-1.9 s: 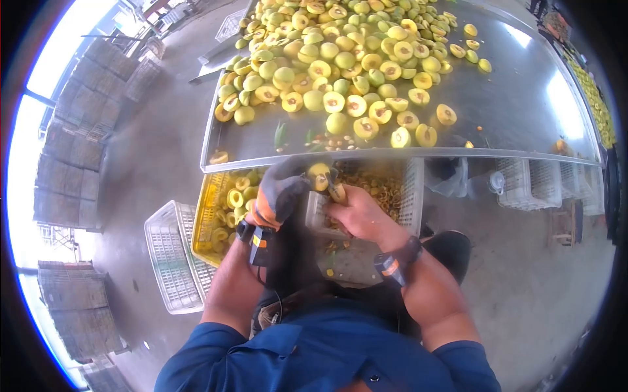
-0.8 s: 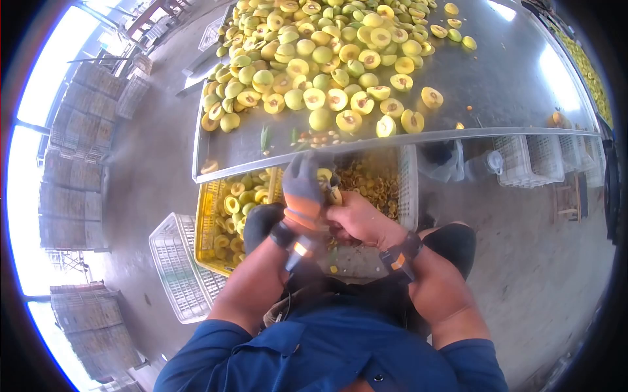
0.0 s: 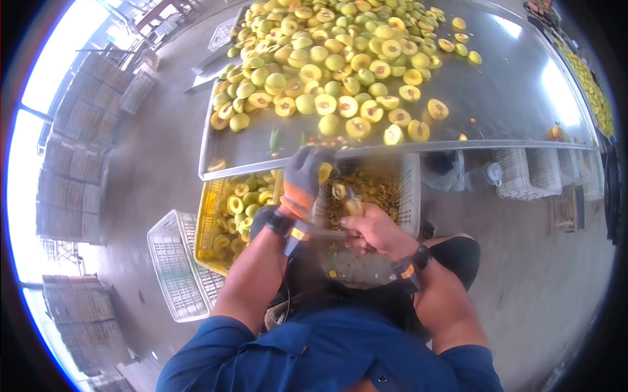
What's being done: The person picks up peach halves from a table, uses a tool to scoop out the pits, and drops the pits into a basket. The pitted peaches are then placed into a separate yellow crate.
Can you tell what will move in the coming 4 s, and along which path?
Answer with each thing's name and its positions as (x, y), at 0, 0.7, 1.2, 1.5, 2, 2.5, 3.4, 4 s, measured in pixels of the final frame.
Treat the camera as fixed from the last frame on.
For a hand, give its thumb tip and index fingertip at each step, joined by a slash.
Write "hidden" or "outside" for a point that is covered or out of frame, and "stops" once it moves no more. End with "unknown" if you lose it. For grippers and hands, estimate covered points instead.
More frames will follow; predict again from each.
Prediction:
pitting tool with wooden handle: (351, 203) (346, 202) (341, 202) (344, 195) (361, 185) (354, 192) (353, 203) (351, 201)
yellow peach half: (216, 166) (216, 166) (220, 149) (303, 148) (346, 168) (349, 175) (276, 186) hidden
left hand: (323, 156)/(330, 154) (211, 161)/(208, 159) (229, 149)/(219, 144) (300, 157)/(300, 135) (345, 179)/(341, 156) (347, 180)/(345, 164) (283, 187)/(277, 167) (328, 132)/(324, 111)
right hand: (342, 224)/(347, 227) (336, 217)/(343, 221) (333, 218)/(339, 218) (338, 208)/(344, 202) (357, 200)/(359, 191) (344, 205)/(341, 199) (343, 218)/(348, 224) (344, 216)/(344, 216)

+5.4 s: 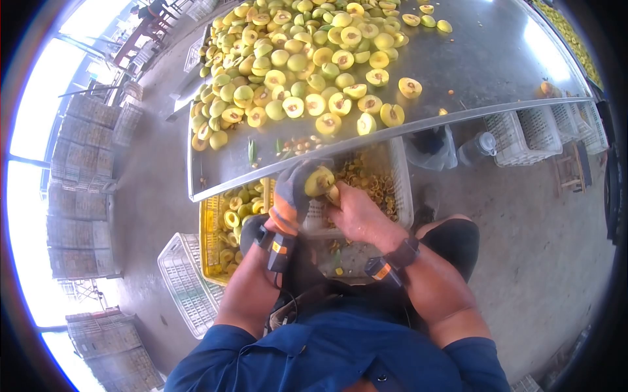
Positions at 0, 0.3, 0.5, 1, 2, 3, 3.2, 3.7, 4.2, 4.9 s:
pitting tool with wooden handle: (332, 191) (328, 196) (329, 198) (327, 208) (335, 193) (335, 187) (333, 188) (348, 166) stops
yellow peach half: (328, 123) (328, 123) (328, 123) (328, 123) (330, 122) (316, 169) (312, 166) (323, 171) stops
left hand: (325, 182)/(320, 162) (317, 172)/(310, 158) (315, 168)/(317, 161) (323, 169)/(328, 156) (334, 123)/(322, 116) (322, 176)/(309, 163) (318, 172)/(305, 160) (327, 178)/(318, 162) (327, 175)/(316, 162) (332, 175)/(321, 163)
right hand: (329, 205)/(331, 194) (321, 213)/(318, 209) (321, 212)/(319, 210) (323, 227)/(332, 232) (325, 211)/(336, 219) (327, 201)/(327, 204) (323, 202)/(322, 204) (333, 175)/(339, 173) (336, 175)/(343, 176) (339, 174)/(345, 178)

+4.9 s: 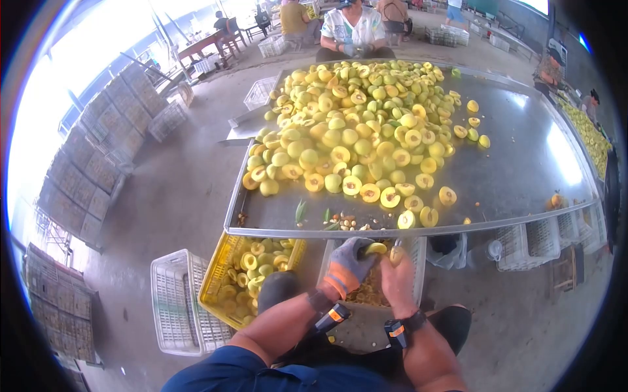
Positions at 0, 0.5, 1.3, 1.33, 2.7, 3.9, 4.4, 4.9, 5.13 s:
pitting tool with wooden handle: (396, 253) (383, 262) (370, 268) (370, 269) (372, 272) (399, 258) (389, 260) (382, 264) (382, 263)
yellow peach half: (391, 197) (391, 197) (391, 197) (391, 197) hidden (376, 261) (372, 256) (367, 246) (369, 248)
left hand: (379, 256)/(372, 244) (371, 246)/(366, 236) (363, 243)/(370, 238) (364, 244)/(370, 239) (383, 199)/(382, 183) (379, 270)/(379, 252) (377, 261)/(372, 246) (367, 253)/(365, 237) (373, 255)/(370, 239)
right hand: (385, 257)/(387, 261) (376, 270)/(378, 266) (362, 278)/(361, 280) (362, 281)/(361, 284) (363, 282)/(369, 281) (386, 262)/(392, 261) (379, 266)/(384, 264) (376, 272)/(381, 268) (376, 273)/(382, 269)

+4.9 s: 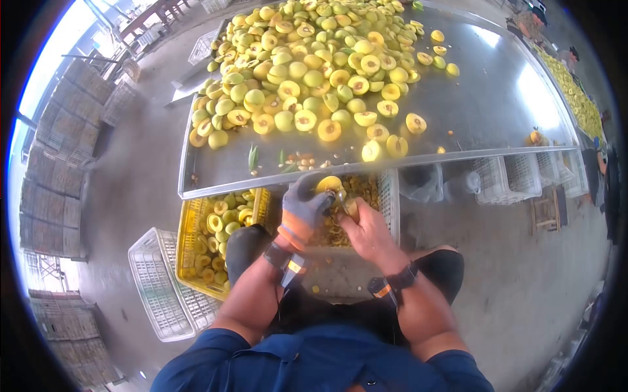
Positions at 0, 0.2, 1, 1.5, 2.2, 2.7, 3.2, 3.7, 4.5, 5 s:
pitting tool with wooden handle: (348, 204) (348, 203) (334, 218) (333, 231) (332, 231) (333, 216) (354, 191) (357, 206) (344, 224) (340, 230)
yellow peach half: (329, 185) (332, 187) (327, 203) (339, 216) hidden hidden hidden hidden hidden hidden
yellow peach half: (329, 129) (329, 129) (329, 129) (329, 129) (329, 129) (335, 129) (342, 161) (349, 185) (349, 205) (243, 205)
left hand: (329, 194)/(325, 175) (336, 195)/(330, 177) (325, 195)/(327, 184) (337, 204)/(341, 187) (210, 213)/(209, 211) (335, 130)/(329, 113) (341, 162)/(337, 152) (345, 193)/(343, 183) (352, 192)/(356, 190) (235, 194)/(238, 185)
right hand: (342, 215)/(347, 210) (342, 215)/(349, 210) (327, 231)/(331, 242) (324, 242)/(337, 252) (325, 244)/(332, 251) (329, 230)/(332, 230) (347, 203)/(346, 199) (347, 216)/(342, 222) (337, 241)/(343, 248) (334, 243)/(342, 253)

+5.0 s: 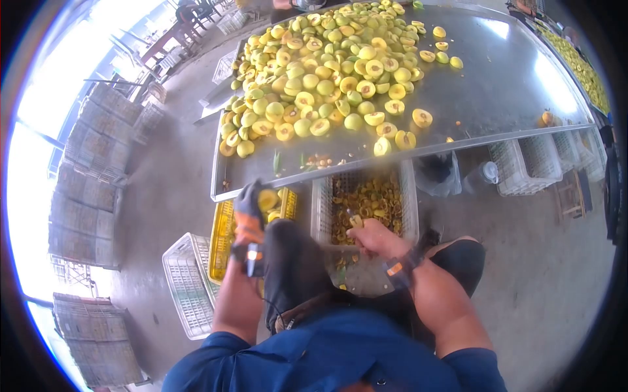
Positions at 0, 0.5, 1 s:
pitting tool with wooden handle: (355, 220) (342, 213) (352, 193)
yellow peach half: (320, 126) (320, 126) (337, 133)
left hand: (260, 191)/(263, 183) (306, 133)/(297, 129) (341, 137)/(331, 127)
right hand: (350, 232)/(358, 241) (337, 224)/(340, 227) (349, 204)/(353, 203)

